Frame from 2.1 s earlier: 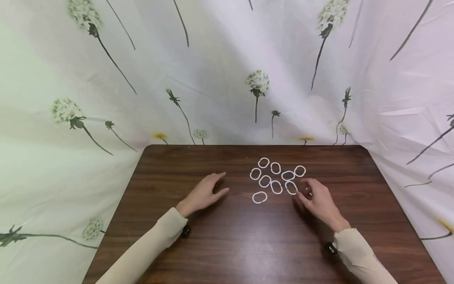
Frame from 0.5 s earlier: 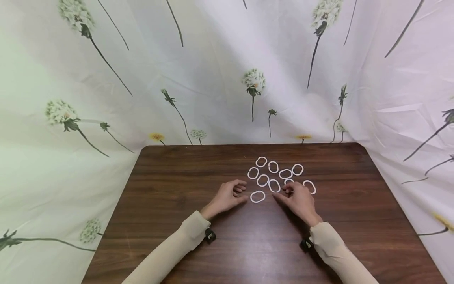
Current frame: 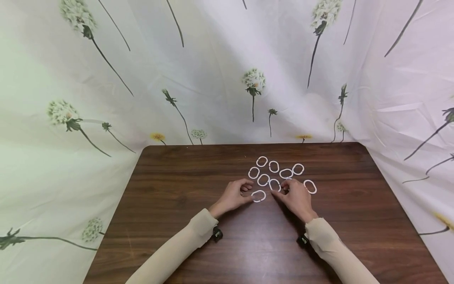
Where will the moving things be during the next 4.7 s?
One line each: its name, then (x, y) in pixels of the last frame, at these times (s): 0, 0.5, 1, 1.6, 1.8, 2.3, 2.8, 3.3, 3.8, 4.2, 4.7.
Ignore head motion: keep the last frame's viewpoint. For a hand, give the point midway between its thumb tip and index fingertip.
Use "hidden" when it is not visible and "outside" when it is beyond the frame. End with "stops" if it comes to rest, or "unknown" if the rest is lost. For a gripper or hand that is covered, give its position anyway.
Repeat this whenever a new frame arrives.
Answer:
white plastic chain link: (258, 196) (258, 196) (258, 196) (259, 196) (259, 196) (255, 197) (253, 199) (249, 194) (244, 193) (242, 192) (246, 191)
white plastic chain link: (275, 185) (275, 185) (275, 185) (275, 186) (274, 186) (275, 186) (275, 185) (273, 190) (266, 196) (258, 199) (257, 199)
left hand: (245, 191) (248, 193) (250, 193) (251, 194) (251, 197) (249, 198) (245, 194) (241, 189) (234, 189) (233, 187) (237, 186)
right hand: (267, 189) (267, 188) (267, 189) (268, 189) (268, 189) (269, 189) (270, 186) (268, 187) (262, 192) (255, 194) (252, 194)

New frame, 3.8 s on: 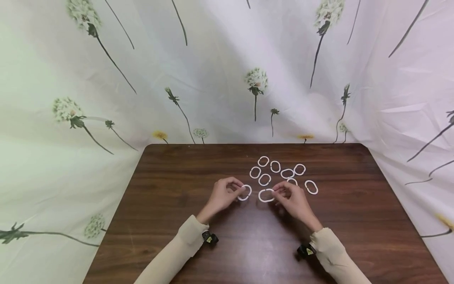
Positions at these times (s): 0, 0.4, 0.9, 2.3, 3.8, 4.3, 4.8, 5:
white plastic chain link: (245, 192) (244, 191) (247, 190) (249, 193) (251, 198) (249, 203) stops
white plastic chain link: (267, 196) (259, 198) (258, 198) (257, 202) (258, 197) (256, 194) stops
left hand: (236, 188) (234, 186) (238, 185) (239, 189) (241, 196) (240, 201) (238, 206) (236, 202)
right hand: (263, 192) (256, 194) (253, 194) (252, 197) (252, 193) (252, 190) stops

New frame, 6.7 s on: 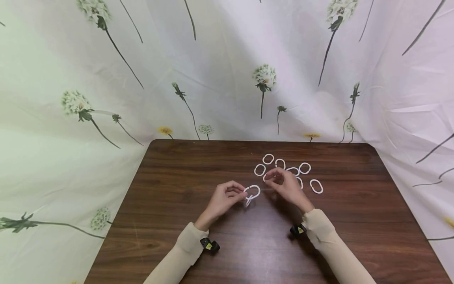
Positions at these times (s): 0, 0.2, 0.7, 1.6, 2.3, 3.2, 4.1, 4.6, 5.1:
white plastic chain link: (268, 177) (268, 177) (269, 178) (269, 178) (272, 181) (269, 185) (262, 177) (257, 178) (254, 181)

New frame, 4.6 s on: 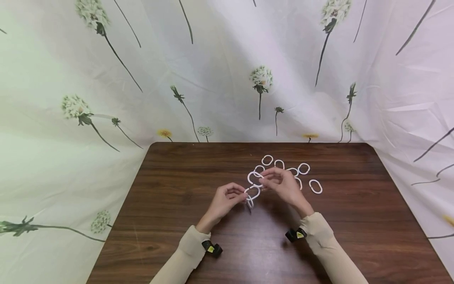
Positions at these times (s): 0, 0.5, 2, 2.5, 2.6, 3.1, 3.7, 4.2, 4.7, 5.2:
white plastic chain link: (250, 201) (251, 202) (255, 202) (255, 201) (253, 201) (249, 201) (251, 204) (240, 206) (245, 205) (249, 212)
white plastic chain link: (253, 192) (253, 194) (254, 194) (253, 194) (252, 194) (249, 194) (250, 195) (242, 200) (246, 201) (249, 204)
white plastic chain link: (255, 179) (253, 182) (253, 185) (252, 185) (252, 185) (252, 184) (255, 190) (248, 194) (253, 195) (257, 197)
left hand: (237, 194) (238, 195) (241, 197) (241, 197) (240, 197) (235, 198) (232, 194) (230, 187) (237, 191) (243, 193)
right hand: (251, 178) (249, 181) (249, 183) (247, 184) (247, 183) (247, 181) (245, 183) (239, 187) (243, 186) (246, 186)

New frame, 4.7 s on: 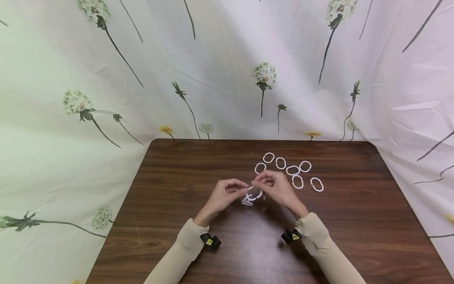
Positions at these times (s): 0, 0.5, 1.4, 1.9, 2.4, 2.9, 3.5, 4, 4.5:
white plastic chain link: (247, 203) (251, 209) (257, 203) (256, 202) stops
white plastic chain link: (248, 199) (251, 202) (253, 195) (251, 193) stops
white plastic chain link: (255, 192) (258, 194) (252, 186) (251, 185) (251, 182) stops
white plastic chain link: (260, 168) (260, 168) (260, 168) (261, 168) (261, 168) (260, 171) (262, 172) (265, 174) (266, 176)
right hand: (244, 183) (248, 184) (256, 171) (253, 168) (251, 168) (252, 171) (256, 170) (259, 170) (260, 172)

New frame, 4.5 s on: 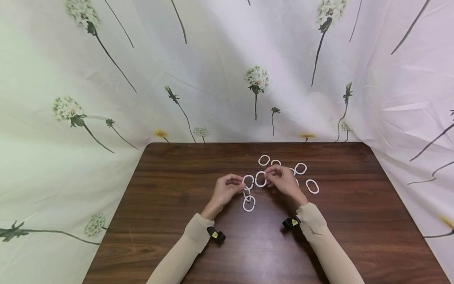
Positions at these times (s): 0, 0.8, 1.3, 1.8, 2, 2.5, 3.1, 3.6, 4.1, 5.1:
white plastic chain link: (260, 179) (260, 183) (260, 183) (258, 182) (258, 182) (256, 184) (256, 176) (254, 168) stops
left hand: (235, 183) (236, 183) (236, 183) (236, 183) (236, 183) (236, 184) (236, 182) (236, 181) (234, 177) (237, 169)
right hand: (255, 174) (254, 178) (253, 179) (252, 178) (252, 178) (250, 180) (250, 172) (250, 165) (248, 165) (246, 166)

